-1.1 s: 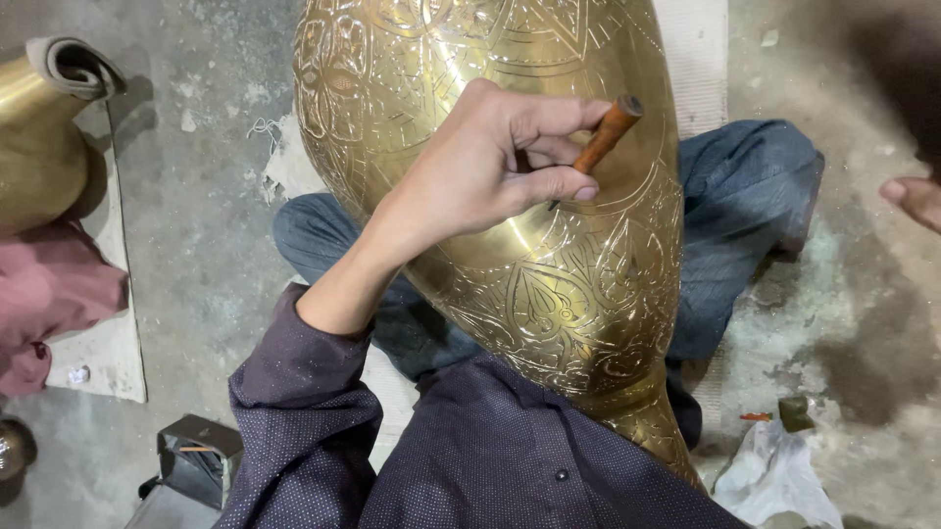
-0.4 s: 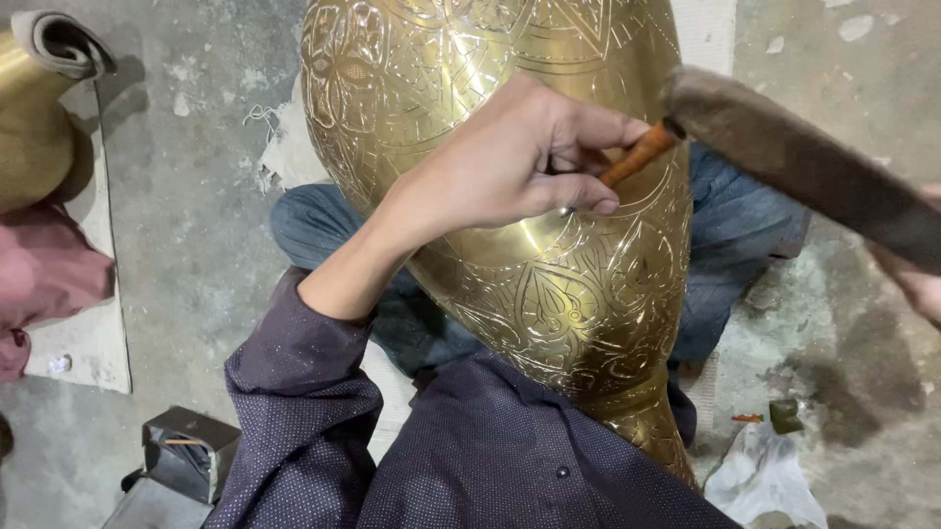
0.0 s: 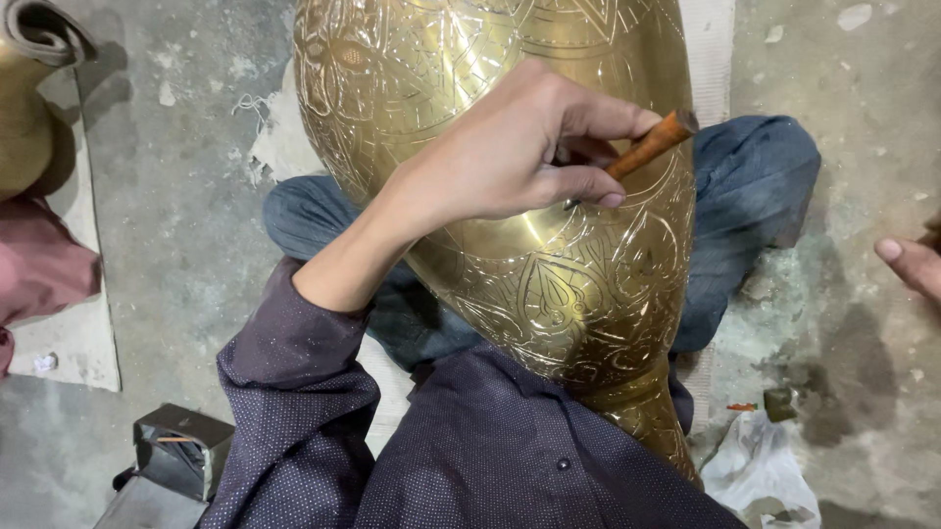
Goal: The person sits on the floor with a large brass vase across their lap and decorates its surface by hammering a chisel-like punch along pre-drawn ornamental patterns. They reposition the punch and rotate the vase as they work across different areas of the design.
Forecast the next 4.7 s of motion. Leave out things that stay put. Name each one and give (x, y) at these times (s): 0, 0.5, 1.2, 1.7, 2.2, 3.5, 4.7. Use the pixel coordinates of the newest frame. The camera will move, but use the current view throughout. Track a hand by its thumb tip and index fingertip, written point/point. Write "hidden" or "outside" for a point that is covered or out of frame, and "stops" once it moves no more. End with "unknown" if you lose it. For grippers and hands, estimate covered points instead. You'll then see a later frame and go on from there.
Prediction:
orange-handled metal punch: (637, 157) (641, 163) (643, 171) (626, 182) (620, 193) (643, 216) (643, 245)
dark flat wooden mallet: (934, 235) (886, 172) (910, 306) (897, 292) (823, 230) (901, 369) (846, 318)
left hand: (621, 188)/(660, 129) (632, 195)/(671, 144) (629, 201)/(673, 146) (612, 209)/(649, 152) (601, 233)/(591, 208) (614, 251)/(670, 206) (608, 273)/(634, 245)
right hand: (859, 255)/(878, 262) (869, 269)/(886, 276) (868, 289)/(883, 312) (836, 297)/(846, 315) (821, 313)/(825, 326) (856, 360)/(851, 359) (826, 405)/(874, 423)

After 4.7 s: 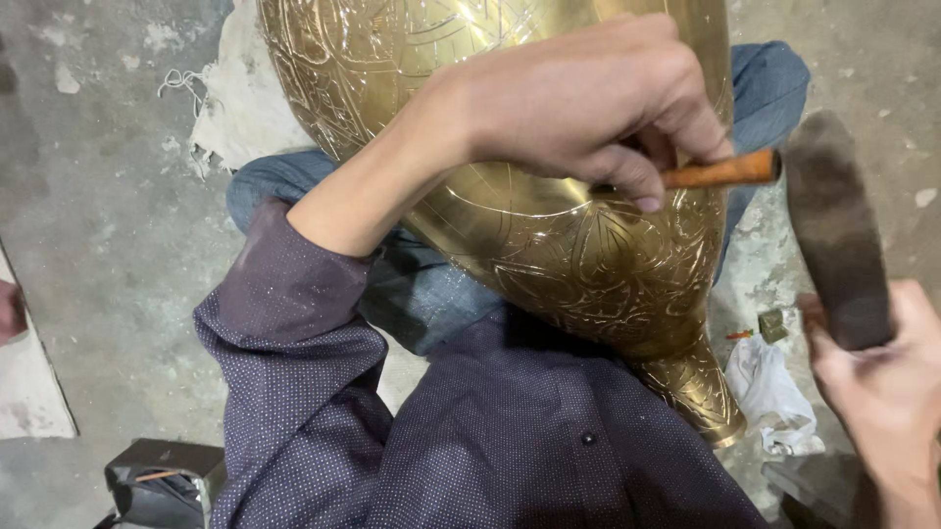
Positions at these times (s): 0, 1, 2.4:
orange-handled metal punch: (694, 176) (698, 192) (674, 195)
dark flat wooden mallet: (838, 235) (909, 359) (845, 313)
left hand: (656, 212)/(684, 177) (653, 218)/(690, 191) (639, 225)/(722, 173)
right hand: (828, 319)/(870, 328) (813, 325)/(860, 327) (792, 304)/(802, 311)

